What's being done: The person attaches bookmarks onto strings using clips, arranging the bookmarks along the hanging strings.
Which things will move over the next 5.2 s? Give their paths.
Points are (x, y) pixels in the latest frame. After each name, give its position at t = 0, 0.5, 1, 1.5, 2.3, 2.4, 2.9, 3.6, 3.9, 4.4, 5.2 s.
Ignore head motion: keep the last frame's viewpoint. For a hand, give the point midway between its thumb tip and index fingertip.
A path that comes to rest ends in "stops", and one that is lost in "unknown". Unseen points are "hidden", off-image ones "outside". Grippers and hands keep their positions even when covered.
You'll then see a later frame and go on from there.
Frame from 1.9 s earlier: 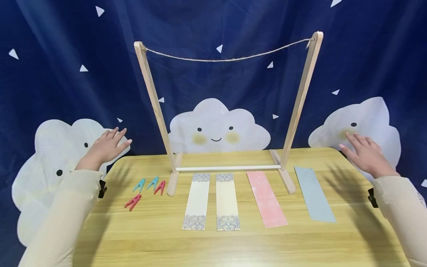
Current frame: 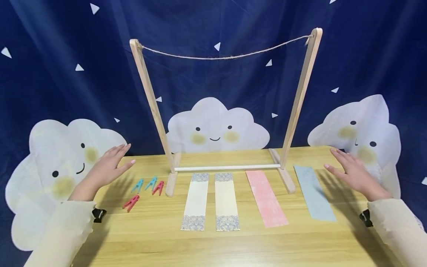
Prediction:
pale blue bookmark: (314, 193) (314, 193) (314, 193) (314, 193) (314, 193) (314, 193) (313, 191) (312, 189) (314, 190) (317, 177) (284, 151)
red clothespin: (132, 202) (132, 202) (132, 202) (132, 202) (132, 202) (132, 201) (134, 200) (135, 201) (136, 199) (138, 183) (171, 151)
left hand: (130, 154) (130, 164) (130, 173) (136, 183) (132, 193) (132, 195) (131, 204) (131, 205) (129, 197) (131, 179) (172, 144)
right hand: (331, 157) (325, 161) (320, 167) (317, 176) (316, 184) (315, 184) (314, 186) (313, 185) (316, 182) (325, 172) (295, 149)

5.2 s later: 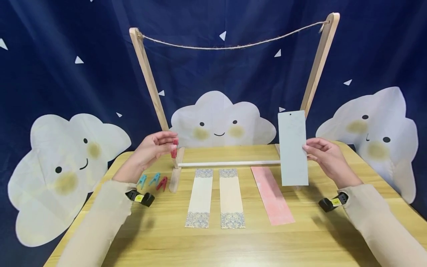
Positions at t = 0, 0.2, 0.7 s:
pale blue bookmark: (294, 148) (284, 142) (280, 123)
red clothespin: (175, 148) (183, 135) (202, 103)
left hand: (176, 140) (184, 126) (203, 95)
right hand: (305, 145) (297, 139) (292, 121)

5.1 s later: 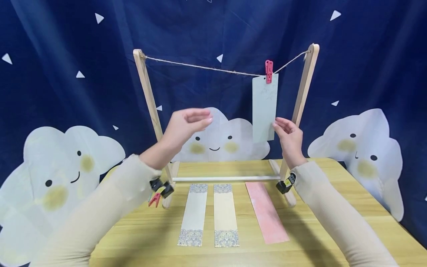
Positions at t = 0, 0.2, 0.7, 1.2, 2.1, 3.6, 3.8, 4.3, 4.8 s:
pink bookmark: (266, 211) (266, 211) (266, 211) (266, 211) (266, 211) (263, 212) (263, 211) (262, 207) (256, 194)
blue clothespin: hidden hidden hidden (135, 195) (135, 195) (134, 195) (134, 194) (133, 178) (140, 164)

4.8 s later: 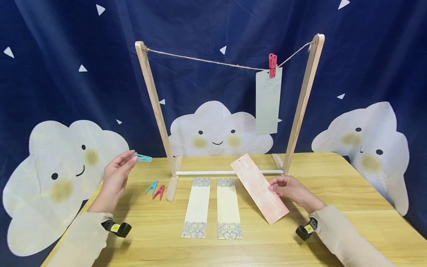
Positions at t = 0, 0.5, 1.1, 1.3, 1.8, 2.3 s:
pink bookmark: (260, 188) (246, 176) (237, 152) (235, 147) (232, 132) (235, 120)
blue clothespin: (143, 158) (161, 145) (185, 122) (192, 115) (209, 90) (228, 62)
left hand: (133, 155) (156, 139) (186, 113) (192, 105) (210, 80) (229, 49)
right hand: (268, 189) (256, 178) (247, 157) (245, 152) (243, 139) (245, 129)

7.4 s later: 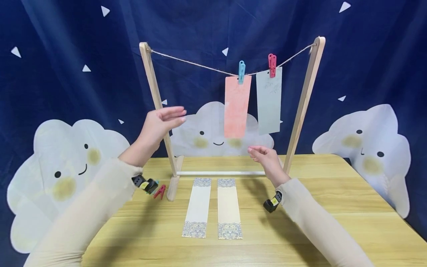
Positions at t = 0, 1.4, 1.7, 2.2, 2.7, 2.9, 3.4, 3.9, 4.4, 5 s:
cream bookmark with patterned ends: (229, 208) (229, 208) (229, 208) (229, 207) (231, 207) (234, 206) (236, 205) (237, 202) (240, 199) (234, 187)
left hand: (183, 113) (147, 178) (148, 183) (149, 185) (150, 187) (150, 187) (151, 190) (152, 190) (148, 183) (149, 171)
right hand: (248, 149) (237, 191) (235, 194) (231, 197) (233, 201) (235, 201) (237, 199) (237, 196) (240, 192) (236, 182)

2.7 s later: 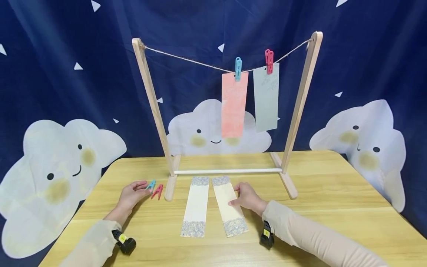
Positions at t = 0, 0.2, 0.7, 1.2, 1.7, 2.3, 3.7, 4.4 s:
cream bookmark with patterned ends: (230, 205) (232, 204) (234, 203) (236, 200) (238, 197) (232, 186) (214, 152) (208, 138)
blue clothespin: (151, 185) (151, 185) (151, 186) (151, 185) (150, 183) (152, 179) (180, 123) (193, 91)
left hand: (147, 187) (147, 187) (148, 190) (149, 190) (145, 184) (146, 171) (178, 116) (192, 80)
right hand: (231, 199) (233, 199) (235, 198) (235, 194) (238, 190) (234, 180) (222, 150) (216, 138)

